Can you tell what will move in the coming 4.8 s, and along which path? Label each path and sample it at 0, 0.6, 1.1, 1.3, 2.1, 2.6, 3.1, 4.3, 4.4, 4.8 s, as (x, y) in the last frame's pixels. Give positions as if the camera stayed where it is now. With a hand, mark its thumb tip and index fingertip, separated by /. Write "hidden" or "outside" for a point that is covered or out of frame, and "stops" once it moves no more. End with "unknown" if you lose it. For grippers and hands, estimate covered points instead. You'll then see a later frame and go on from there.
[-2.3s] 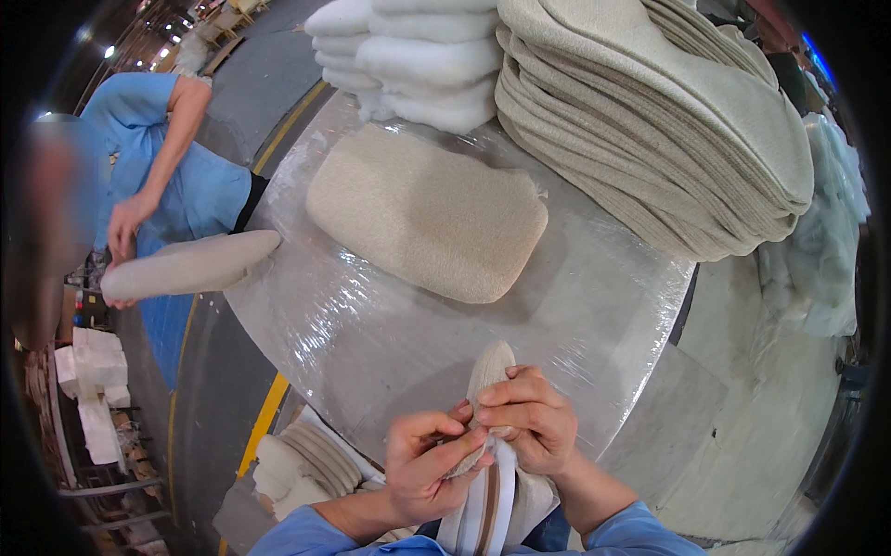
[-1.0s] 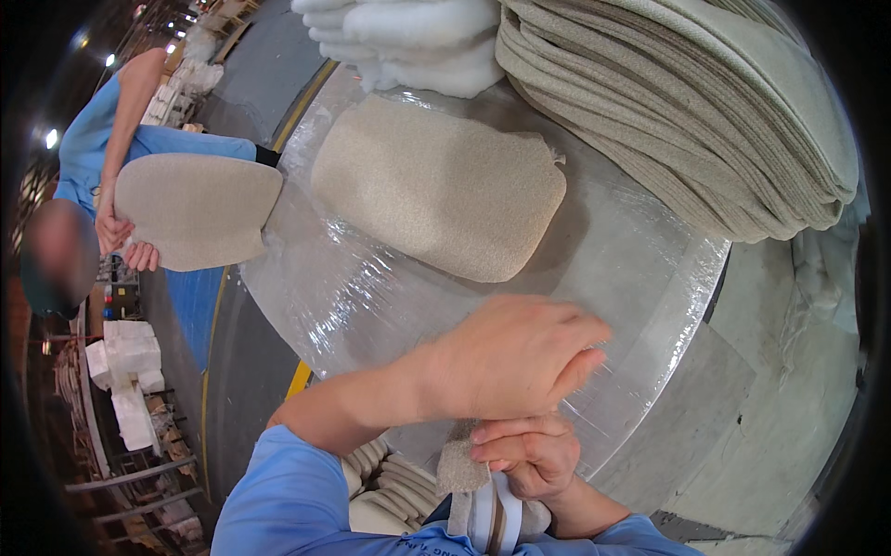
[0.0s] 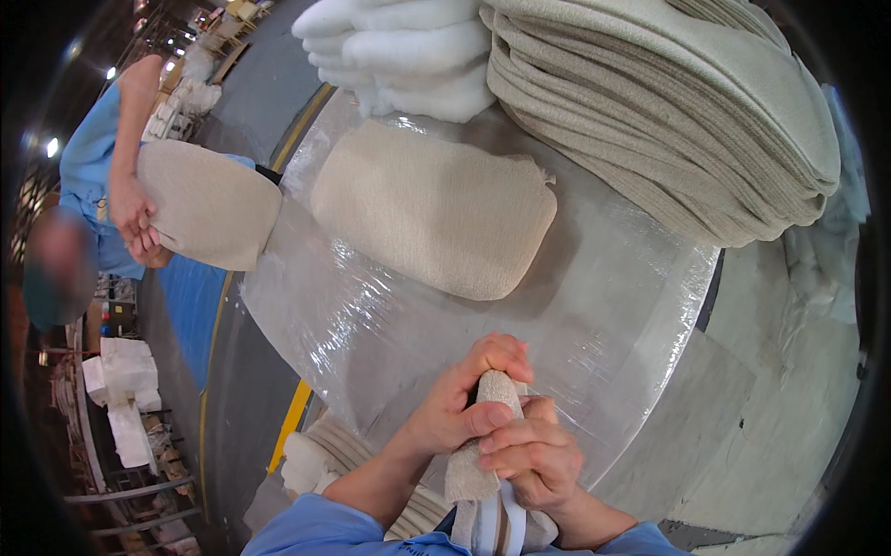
beige fabric-covered cushion with white padding and wooden core: (494, 486) (494, 470) (499, 437) (509, 442) (530, 434) (542, 455) (558, 459) (575, 450) stops
left hand: (503, 409)/(522, 381) (479, 314)/(500, 314) (379, 295)/(409, 300) (345, 353)/(369, 335) (473, 519)/(469, 480) (590, 336)/(601, 285) (634, 325)/(639, 311) (677, 234)/(672, 216) (671, 235)/(670, 216) (654, 254)/(660, 235)
right hand: (488, 465)/(484, 461) (530, 398)/(511, 364) (592, 513)/(576, 476) (654, 481)/(645, 446) (655, 235)/(614, 242) (601, 372)/(636, 306) (648, 349)/(645, 328) (725, 282)/(696, 230) (720, 285)/(698, 227) (719, 297)/(696, 244)

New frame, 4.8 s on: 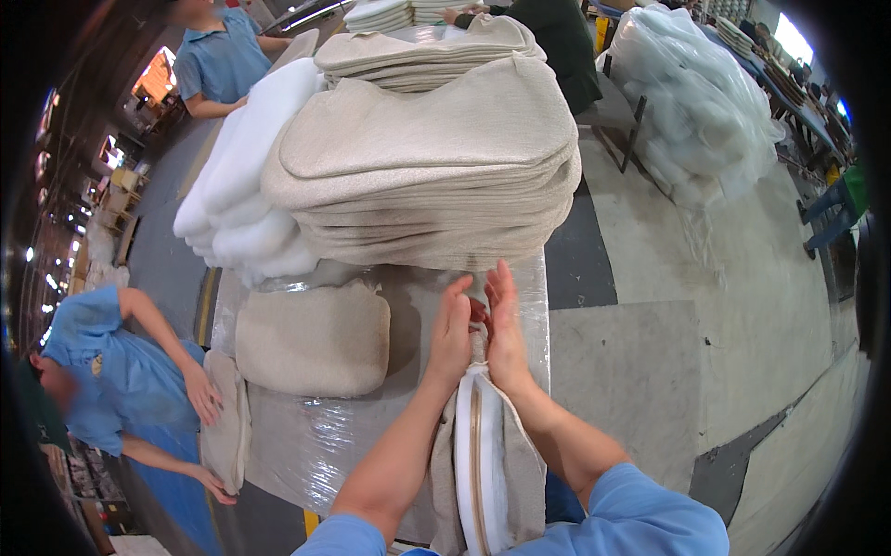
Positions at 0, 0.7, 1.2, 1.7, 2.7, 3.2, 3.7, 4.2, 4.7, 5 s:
beige fabric-covered cushion with white padding and wooden core: (483, 456) (462, 455) (459, 458) (462, 459) (470, 437) (436, 462) (448, 471) (458, 485) (471, 482) (453, 495)
left hand: (461, 296)/(469, 278) (445, 370)/(460, 332) (448, 355)/(454, 342) (449, 357)/(453, 351) (390, 504)/(403, 489) (375, 550)/(380, 523) (392, 555)/(393, 531) outside/(402, 534) (384, 529)/(399, 515) (316, 520)/(341, 510)
right hand: (506, 298)/(495, 268) (480, 362)/(466, 353) (468, 361)/(464, 350) (461, 373)/(462, 364) (472, 272)/(471, 294) (496, 293)/(491, 302) (512, 319)/(500, 320) (505, 371)/(511, 337) (563, 404)/(555, 402) (591, 364)/(542, 381)

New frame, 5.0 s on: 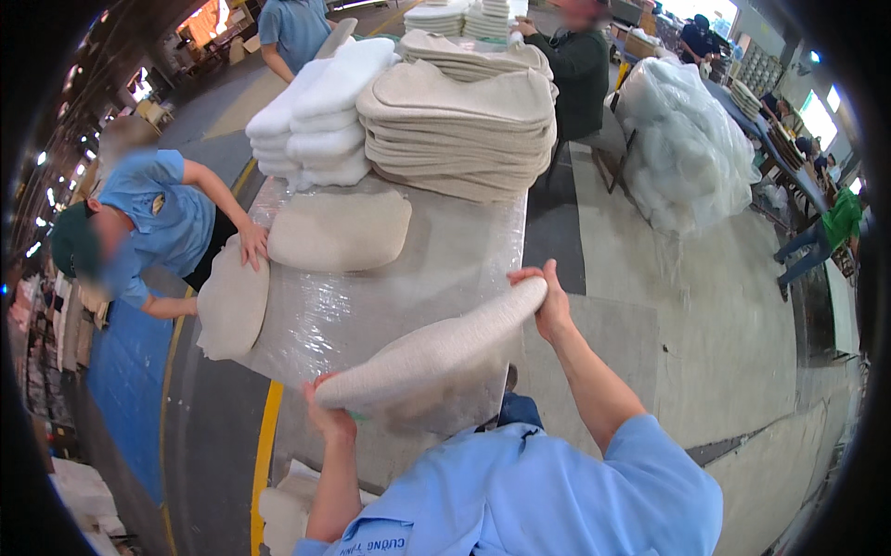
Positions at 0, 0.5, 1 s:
beige fabric-covered cushion with white padding and wooden core: (434, 354) (450, 382) (465, 391)
left hand: (300, 381)/(327, 374) (353, 414)/(359, 407) (427, 366)/(406, 350)
right hand: (549, 258)/(514, 271) (520, 325)/(512, 310) (489, 345)/(484, 310)

